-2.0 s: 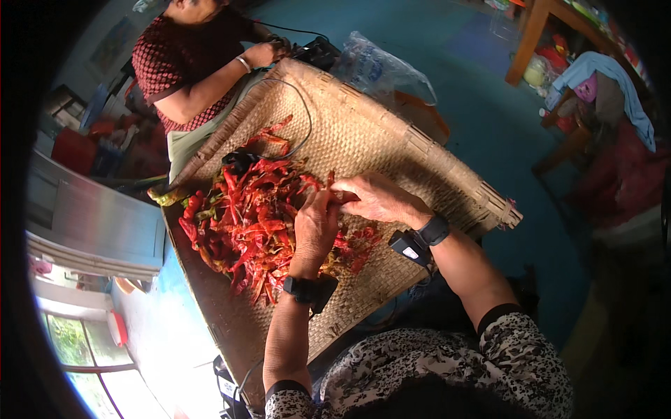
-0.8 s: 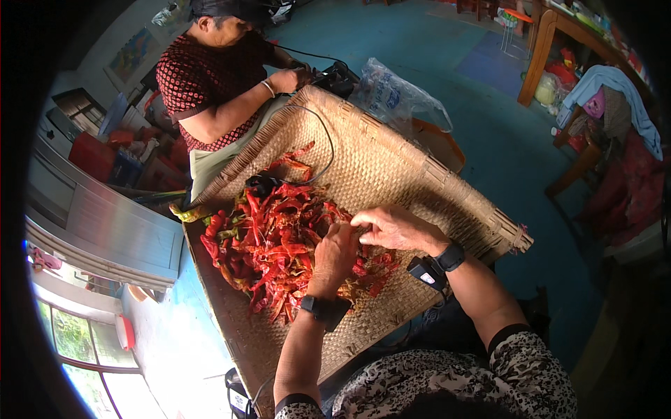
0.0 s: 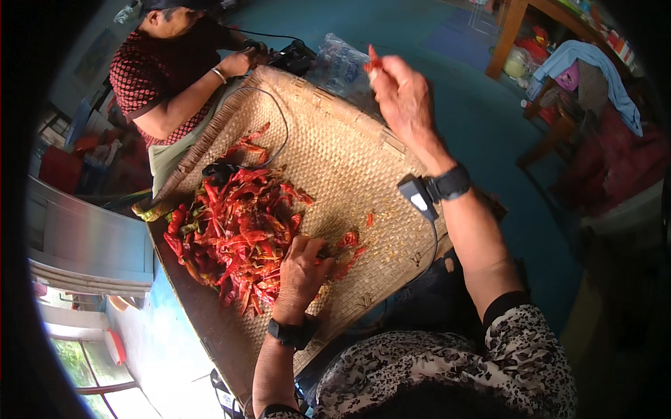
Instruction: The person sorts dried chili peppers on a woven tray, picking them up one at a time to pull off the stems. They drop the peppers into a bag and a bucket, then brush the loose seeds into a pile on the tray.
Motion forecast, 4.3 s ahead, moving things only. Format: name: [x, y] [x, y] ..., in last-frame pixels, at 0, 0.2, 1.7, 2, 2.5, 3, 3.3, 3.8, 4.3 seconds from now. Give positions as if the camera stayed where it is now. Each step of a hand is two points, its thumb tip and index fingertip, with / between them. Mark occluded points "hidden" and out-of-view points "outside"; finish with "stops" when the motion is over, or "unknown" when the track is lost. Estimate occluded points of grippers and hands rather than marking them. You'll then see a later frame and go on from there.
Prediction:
small red chili pepper: [372, 61] [383, 77] hidden hidden hidden hidden hidden hidden hidden
thin pale orange chili pepper: hidden hidden [334, 157] [370, 78] hidden hidden hidden hidden hidden
slender red chili pepper: hidden hidden [340, 255] [340, 255] [340, 255] [340, 255] [338, 257] [364, 107] hidden
left hand: [328, 258]/[322, 241] [330, 258]/[327, 248] [319, 251]/[316, 247] [321, 252]/[317, 248] [330, 259]/[322, 247] [326, 255]/[321, 245] [323, 252]/[320, 240] [256, 242]/[241, 225] [311, 241]/[308, 225]
right hand: [369, 73]/[370, 75] [394, 76]/[399, 67] [370, 136]/[374, 139] [404, 74]/[409, 70] [371, 213]/[367, 207] [344, 242]/[346, 239] [354, 241]/[352, 238] [377, 110]/[374, 95] [310, 220]/[297, 214]

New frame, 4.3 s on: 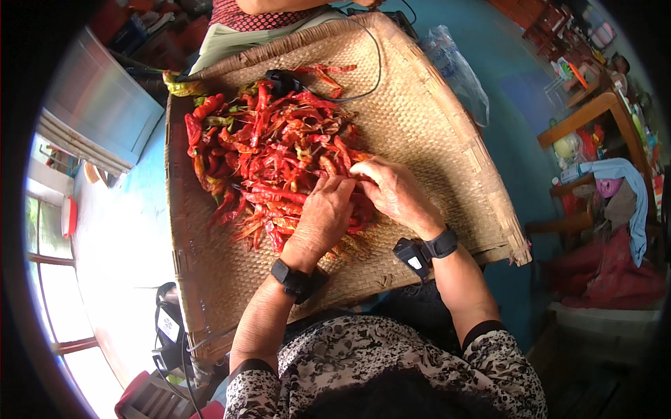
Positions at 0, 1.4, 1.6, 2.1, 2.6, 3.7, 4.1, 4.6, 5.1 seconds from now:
thin dark red chili pepper: hidden [352, 194] [362, 175] [437, 124] hidden hidden hidden hidden hidden
small orange-red chili pepper: hidden hidden hidden hidden hidden [356, 185] [403, 158] hidden hidden
left hand: [350, 199]/[356, 182] [345, 194]/[345, 184] [333, 145]/[329, 132] [335, 192]/[342, 179] [332, 186]/[332, 177] [344, 184]/[345, 183] [340, 196]/[345, 175] [335, 186]/[337, 178] [354, 207]/[358, 187]
right hand: [364, 178]/[356, 165] [357, 198]/[359, 186] [371, 178]/[374, 172] [445, 135]/[444, 129] [416, 143]/[418, 129] [360, 195]/[361, 173] [400, 160]/[404, 167] [406, 154]/[410, 131] [398, 159]/[402, 156]

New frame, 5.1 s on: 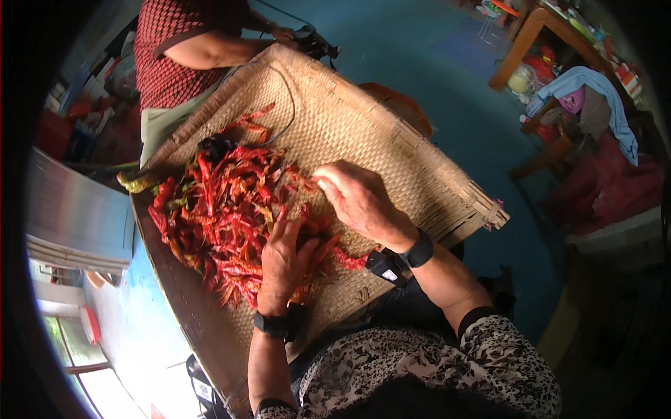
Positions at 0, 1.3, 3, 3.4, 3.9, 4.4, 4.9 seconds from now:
tapered orange-red chili pepper: hidden hidden [317, 222] [311, 219] [413, 86] hidden hidden
left hand: [310, 236]/[306, 217] [343, 270]/[349, 248] [306, 241]/[306, 239] [307, 237]/[308, 234] [310, 236]/[306, 219] [288, 221]/[282, 210] [296, 207]/[293, 201]
right hand: [321, 180]/[323, 176] [374, 133]/[372, 122] [401, 119]/[407, 96] [311, 238]/[310, 228] [421, 93]/[426, 76] [315, 208]/[303, 184] [308, 209]/[309, 201]

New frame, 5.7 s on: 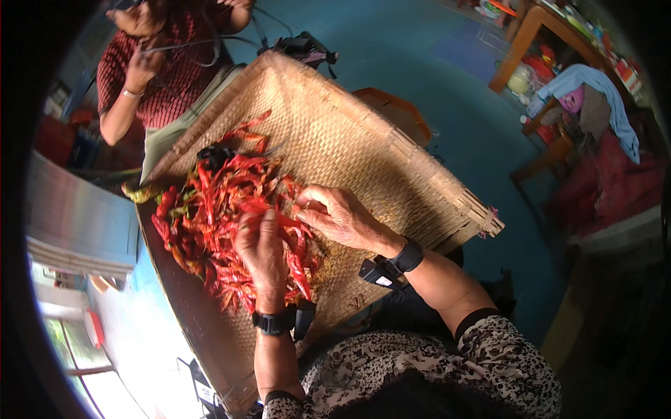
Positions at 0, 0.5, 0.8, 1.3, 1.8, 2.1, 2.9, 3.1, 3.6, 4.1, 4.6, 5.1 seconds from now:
broad red chili pepper: [255, 207] [355, 77] [353, 108] hidden hidden hidden hidden hidden hidden hidden hidden hidden
red chili pepper with pale stem: hidden [340, 93] [336, 126] [272, 205] [400, 87] hidden hidden hidden hidden hidden hidden hidden
yellowish chili pepper: hidden hidden hidden hidden hidden hidden [347, 150] [397, 93] hidden hidden hidden hidden
curved red chili pepper: hidden hidden hidden hidden hidden hidden [296, 218] [296, 221] [311, 216] [327, 182] hidden hidden
red dried chili pepper: hidden hidden hidden hidden hidden hidden hidden hidden hidden hidden [307, 237] [382, 94]
left hand: [271, 207]/[274, 208] [362, 89]/[360, 92] [356, 127]/[363, 134] [277, 201]/[294, 186] [274, 245]/[269, 231] [300, 238]/[300, 222] [297, 232]/[290, 214] [297, 234]/[289, 217] [301, 241]/[296, 227] [267, 235]/[266, 229] [288, 235]/[287, 226] [320, 266]/[303, 244]
right hand: [299, 210]/[300, 201] [365, 141]/[351, 137] [364, 138]/[353, 144] [353, 145]/[359, 122] [393, 105]/[401, 92] [320, 196]/[325, 193] [345, 154]/[354, 156] [401, 101]/[410, 88] [304, 225]/[316, 220] [337, 175]/[334, 170] [317, 240]/[315, 228] [397, 106]/[398, 92]

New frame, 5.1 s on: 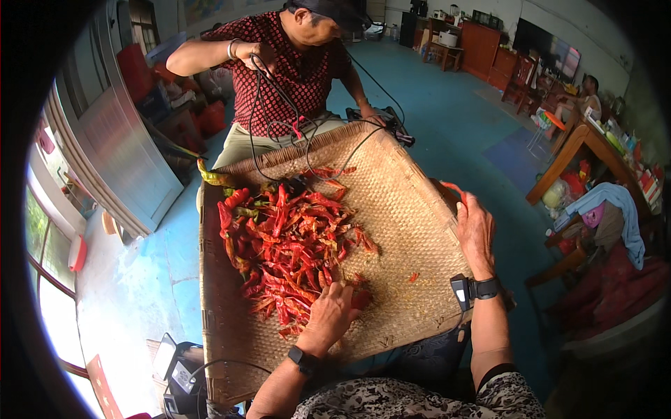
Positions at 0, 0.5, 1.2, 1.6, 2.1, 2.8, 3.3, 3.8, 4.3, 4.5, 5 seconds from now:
large wrinkled red chili pepper: hidden [338, 277] [360, 263] [369, 256] [360, 274] [462, 208] hidden hidden hidden hidden hidden
left hand: [358, 309]/[351, 286] [340, 284]/[337, 279] [314, 278]/[306, 256] [303, 276]/[315, 257] [346, 278]/[346, 272] [310, 292]/[312, 251] [329, 285]/[314, 253] [325, 298]/[321, 281] [330, 296]/[326, 285] [323, 302]/[321, 289] [319, 301]/[318, 291]
right hand: [460, 201]/[464, 191] [349, 292]/[341, 274] [360, 269]/[357, 265] [375, 255]/[371, 246] [356, 277]/[354, 271] [465, 208]/[475, 194] [353, 311]/[350, 311] [459, 202]/[461, 187] [368, 276]/[359, 263] [365, 273]/[357, 258] [385, 277]/[383, 251]

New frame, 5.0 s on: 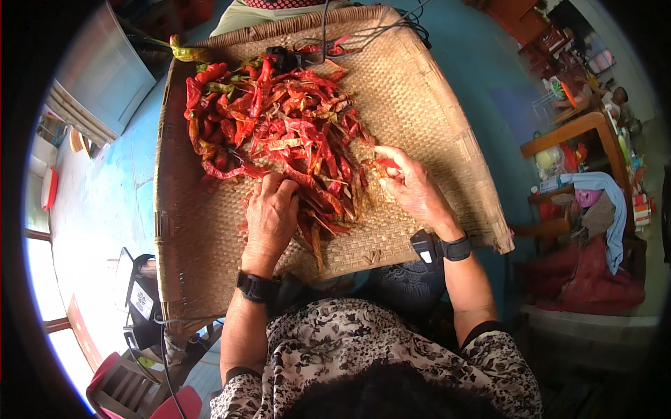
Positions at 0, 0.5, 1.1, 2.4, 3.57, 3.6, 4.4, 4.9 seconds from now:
shriveled orange chili pepper: [377, 166] [398, 178] [468, 106] hidden hidden hidden hidden hidden
left hand: [294, 197]/[293, 184] [299, 185]/[293, 178] [281, 189]/[278, 184] [301, 162]/[299, 150] [367, 138]/[386, 128] [367, 138]/[386, 127] [376, 146]/[379, 150] [341, 198]/[345, 190]
right hand: [379, 177]/[380, 146] [400, 177]/[394, 139] [469, 104]/[466, 96] [377, 132]/[382, 105] [482, 112]/[474, 107] [483, 110]/[475, 106] [377, 160]/[379, 152] [478, 113]/[466, 105]

